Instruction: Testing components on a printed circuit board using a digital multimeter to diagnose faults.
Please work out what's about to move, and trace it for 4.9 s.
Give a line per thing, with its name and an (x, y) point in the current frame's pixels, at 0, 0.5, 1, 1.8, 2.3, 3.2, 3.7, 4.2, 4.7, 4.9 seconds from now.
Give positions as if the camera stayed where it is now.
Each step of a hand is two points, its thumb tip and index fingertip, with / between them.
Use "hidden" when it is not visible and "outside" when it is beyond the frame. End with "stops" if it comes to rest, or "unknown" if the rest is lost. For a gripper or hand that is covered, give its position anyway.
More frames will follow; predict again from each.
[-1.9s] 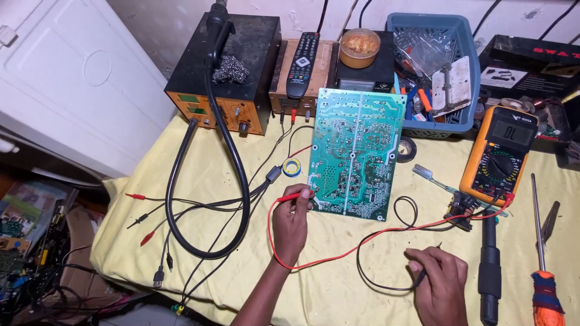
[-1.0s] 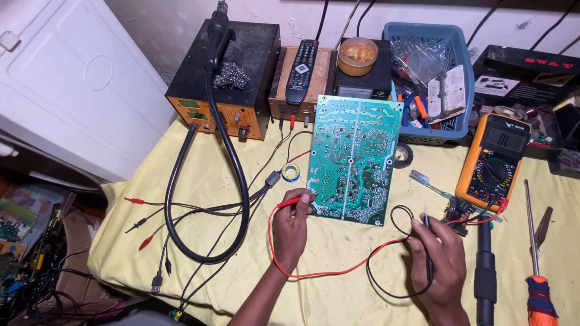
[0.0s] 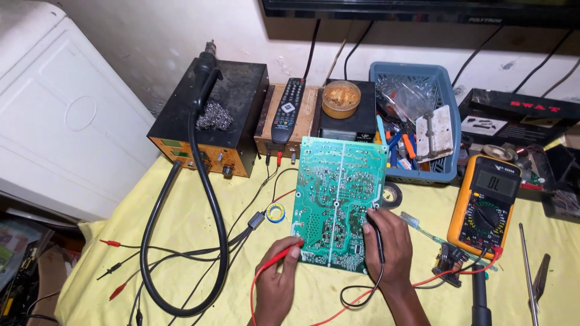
printed circuit board: (338, 203) (338, 204) (342, 205) (341, 212) stops
red multimeter probe: (285, 253) (280, 193) (306, 207) (286, 201) (285, 197) (293, 191) stops
black multimeter probe: (378, 241) (380, 241) (384, 245) (379, 232) (378, 232) (383, 232) (391, 232) (392, 230) (402, 233) (413, 235)
left hand: (295, 248)/(302, 240) (291, 187)/(298, 183) (318, 201)/(322, 193) (299, 191)/(308, 181) (297, 188)/(307, 181) (299, 185)/(313, 181) (299, 185)/(313, 182) (297, 185)/(311, 181) stops
right hand: (366, 227)/(370, 212) (367, 230)/(373, 212) (374, 232)/(384, 225) (367, 225)/(365, 208) (367, 225)/(365, 209) (371, 223)/(372, 205) (380, 221)/(383, 203) (381, 218)/(383, 202) (394, 217)/(393, 203) (407, 221)/(411, 202)

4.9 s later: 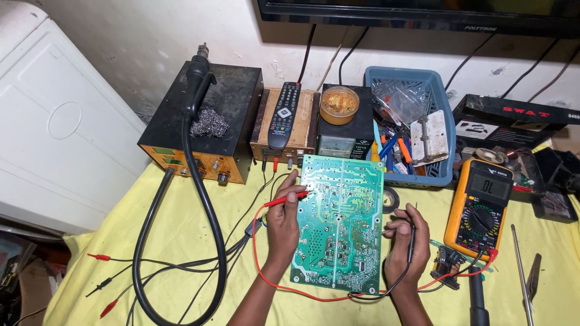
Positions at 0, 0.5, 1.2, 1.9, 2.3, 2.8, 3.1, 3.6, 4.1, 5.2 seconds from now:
printed circuit board: (339, 223) (341, 221) (338, 220) (352, 240) (330, 225) (338, 236) (342, 239) (335, 223) (336, 219) (336, 214)
red multimeter probe: (287, 198) (374, 268) (388, 253) outside (397, 286) (400, 264) (409, 256) (389, 237) (387, 235) (380, 231)
black multimeter probe: (411, 239) (408, 272) (395, 258) (394, 297) (411, 283) (398, 285) (407, 277) (390, 255) (387, 253) (382, 248)
left hand: (293, 194)/(308, 189) (387, 268)/(387, 227) (315, 227)/(295, 205) (346, 230)/(339, 212) (337, 227)/(349, 228) (314, 226)/(325, 221) (300, 223)/(311, 215) (303, 202)/(310, 192) (304, 200)/(311, 192) (315, 279)/(322, 259)
right hand: (405, 226)/(408, 206) (382, 265)/(385, 250) (375, 247)/(371, 242) (347, 310)/(360, 276) (381, 272)/(383, 252) (381, 256)/(373, 250) (389, 250)/(379, 242) (375, 235)/(368, 231) (374, 232)/(367, 225) (370, 230)/(367, 224)

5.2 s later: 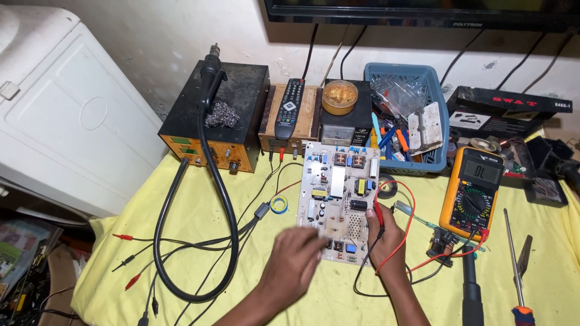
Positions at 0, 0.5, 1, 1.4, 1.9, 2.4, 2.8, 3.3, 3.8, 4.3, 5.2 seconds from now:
red multimeter probe: (379, 214) (401, 214) (418, 216) (402, 235) (391, 233) (390, 232) (390, 232) (388, 228) (391, 226) (365, 232) (271, 229)
black multimeter probe: (381, 229) (399, 232) hidden hidden hidden hidden (403, 234) (401, 234) (408, 240) (389, 250) (393, 237)
left hand: (319, 255)/(325, 237) (325, 293)/(321, 259) (322, 292)/(320, 262) (321, 293)/(321, 264) (321, 295)/(320, 268) (321, 294)/(320, 269) (291, 314)/(290, 279) (264, 312)/(264, 287) (342, 243)/(348, 226) (363, 245)/(367, 221) (287, 223)/(289, 217)
right hand: (370, 213)/(368, 209) (393, 211)/(384, 208) (416, 220)/(391, 218) (409, 220)/(388, 223) (394, 217)/(380, 227) (392, 216)/(378, 230) (394, 215)/(380, 226) (391, 214)/(377, 224) (396, 216)/(386, 223) (375, 251)/(371, 233) (385, 226)/(389, 220)

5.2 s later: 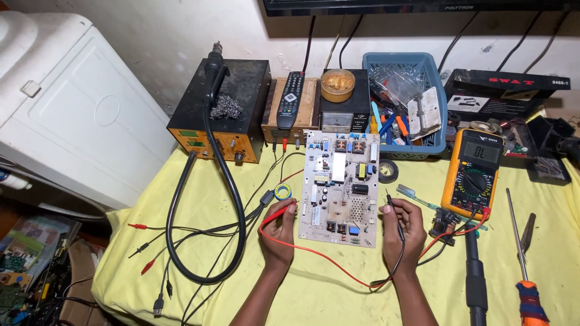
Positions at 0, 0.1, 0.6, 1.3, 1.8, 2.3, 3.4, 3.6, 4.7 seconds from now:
black multimeter probe: (395, 217) (396, 217) (399, 217) (396, 217) (393, 211) (400, 216) (363, 222) stops
left hand: (292, 207)/(294, 202) (287, 206)/(292, 202) (286, 207)/(290, 203) (299, 221)/(301, 219) (298, 223)/(303, 223) stops
right hand: (387, 207)/(391, 202) (390, 206)/(393, 202) (393, 205)/(395, 201) (390, 206)/(391, 201) (392, 206)/(384, 204) (403, 205)/(390, 213) (358, 219)/(351, 216) stops

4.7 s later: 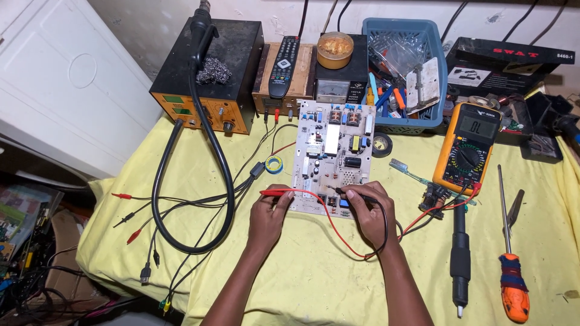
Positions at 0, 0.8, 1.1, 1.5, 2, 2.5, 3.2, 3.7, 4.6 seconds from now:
black multimeter probe: (353, 194) (354, 193) (353, 194) (353, 193) (353, 193) (353, 194) (376, 169) (374, 167) (370, 170)
right hand: (348, 191)/(341, 189) (349, 191)/(342, 188) (349, 191)/(342, 188) (349, 190)/(342, 188) (348, 191)/(342, 188) (349, 191)/(342, 188) (380, 178)/(376, 161) (381, 176)/(375, 162) (378, 178)/(371, 164)

